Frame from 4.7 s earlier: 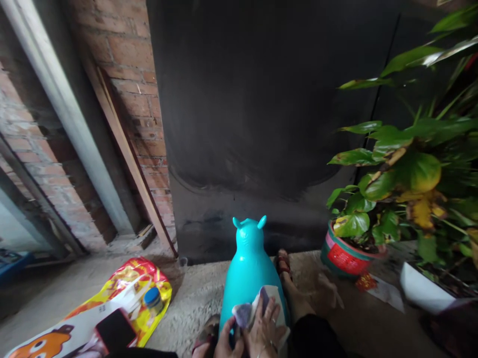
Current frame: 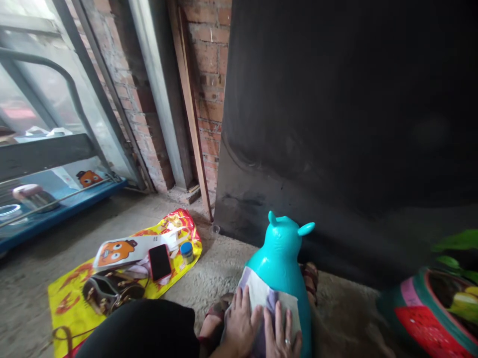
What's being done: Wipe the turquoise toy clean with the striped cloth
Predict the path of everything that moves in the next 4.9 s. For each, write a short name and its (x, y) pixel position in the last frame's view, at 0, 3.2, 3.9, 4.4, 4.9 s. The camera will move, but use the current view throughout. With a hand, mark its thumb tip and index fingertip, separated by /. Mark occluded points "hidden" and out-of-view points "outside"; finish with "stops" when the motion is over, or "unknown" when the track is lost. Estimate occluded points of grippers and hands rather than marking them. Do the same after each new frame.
purple and white striped cloth: (267, 310) hidden (266, 299) (272, 318) (276, 291)
turquoise inflatable animal toy: (276, 287) (269, 271) (280, 277) (280, 287) (278, 300)
right hand: (261, 327)/(265, 306) (295, 224)/(295, 227) (288, 270)/(294, 262) (275, 328)/(286, 313) (281, 278)/(290, 264)

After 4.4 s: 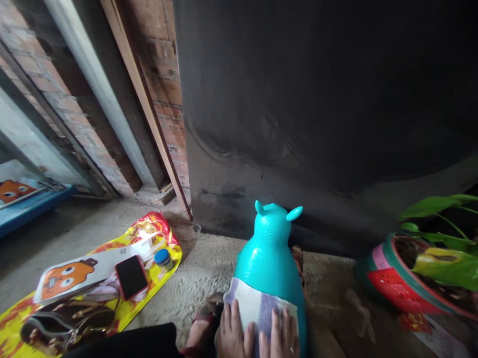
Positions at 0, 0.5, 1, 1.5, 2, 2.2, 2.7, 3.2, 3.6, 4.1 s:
purple and white striped cloth: (261, 314) (262, 286) (265, 316) (263, 283) (265, 305) (262, 330) (266, 298) (267, 290) (264, 302) (263, 303)
turquoise inflatable animal toy: (267, 280) (264, 295) (263, 292) (263, 292) (267, 294) (266, 293) (265, 290) (263, 284) stops
left hand: (233, 311)/(226, 296) (256, 278)/(243, 265) (254, 322)/(240, 298) (260, 278)/(246, 263) (261, 310)/(249, 285) (260, 348)/(251, 311) (266, 292)/(255, 269) (262, 295)/(253, 271) (259, 305)/(250, 281) (252, 296)/(249, 271)
right hand: (264, 325)/(274, 306) (267, 272)/(275, 256) (270, 322)/(283, 302) (272, 272)/(283, 258) (274, 308)/(287, 291) outside/(294, 339) (280, 287)/(289, 277) (275, 301)/(286, 287) (274, 302)/(285, 289) (288, 284)/(281, 282)

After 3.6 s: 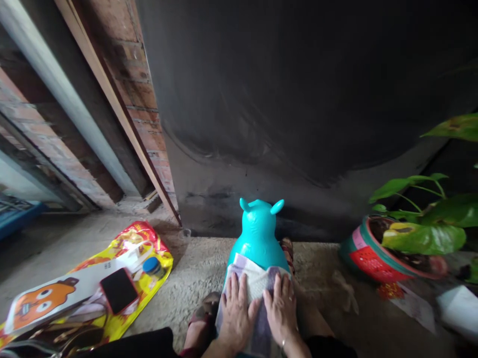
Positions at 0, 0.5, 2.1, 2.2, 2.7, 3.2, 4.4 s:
purple and white striped cloth: (256, 293) (255, 294) (259, 291) (259, 289) (259, 266) (259, 293) (252, 296)
turquoise inflatable animal toy: (258, 275) (256, 275) (256, 275) (256, 275) (258, 278) (260, 271) (264, 267)
left hand: (251, 297)/(242, 275) (244, 289)/(240, 267) (225, 317)/(232, 299) (234, 301)/(236, 279) (249, 264)/(243, 249) (249, 304)/(244, 281) (241, 304)/(237, 284)
right hand: (266, 291)/(276, 278) (276, 273)/(271, 272) (294, 335)/(287, 322) (286, 305)/(284, 284) (266, 256)/(271, 241) (263, 312)/(268, 293) (249, 315)/(246, 296)

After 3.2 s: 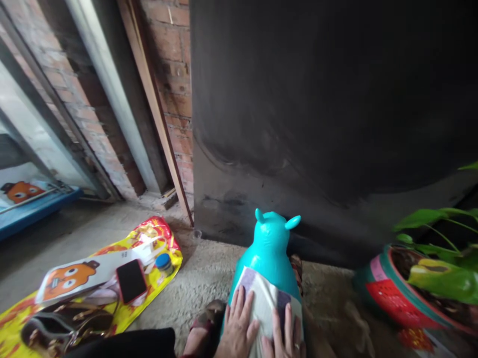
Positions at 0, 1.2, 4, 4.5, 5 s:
purple and white striped cloth: (265, 308) (258, 310) (262, 318) (268, 308) (269, 280)
left hand: (255, 319)/(250, 293) (245, 316)/(242, 294) (249, 325)/(247, 300) (261, 317)/(262, 290) (261, 282)/(260, 263)
right hand: (267, 329)/(274, 310) (253, 330)/(251, 308) (273, 343)/(276, 322) (286, 292)/(287, 280) (282, 271)/(285, 260)

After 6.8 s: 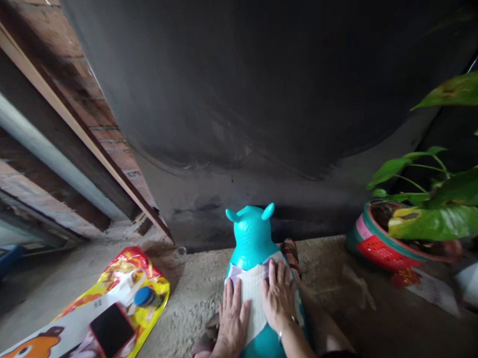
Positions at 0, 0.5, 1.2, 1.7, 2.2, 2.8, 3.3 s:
purple and white striped cloth: (258, 292) (261, 291) (266, 326) (266, 325) stops
turquoise inflatable animal toy: (259, 285) (260, 282) (265, 307) (265, 308) (263, 306) (262, 310) (262, 306)
left hand: (243, 300)/(237, 281) (243, 296)/(237, 278) (257, 343)/(246, 312) (257, 344)/(246, 312) (255, 340)/(245, 309) (256, 339)/(243, 308) (251, 329)/(241, 304)
right hand: (267, 282)/(273, 263) (264, 293)/(272, 273) (277, 348)/(282, 311) (277, 345)/(282, 308) (275, 342)/(279, 308) (271, 341)/(277, 307) (268, 327)/(278, 300)

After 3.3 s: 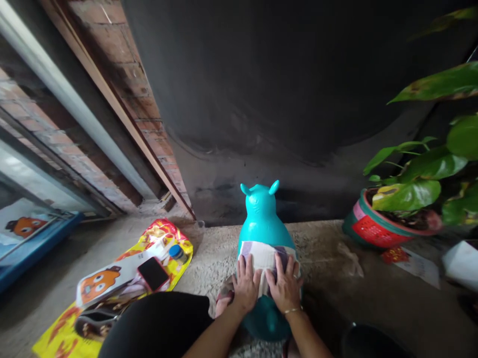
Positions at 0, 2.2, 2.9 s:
purple and white striped cloth: (267, 266) (267, 270) (262, 241)
turquoise inflatable animal toy: (265, 259) (263, 247) (261, 243)
right hand: (270, 269)/(278, 254) (272, 275)/(283, 262) (272, 224)/(274, 214)

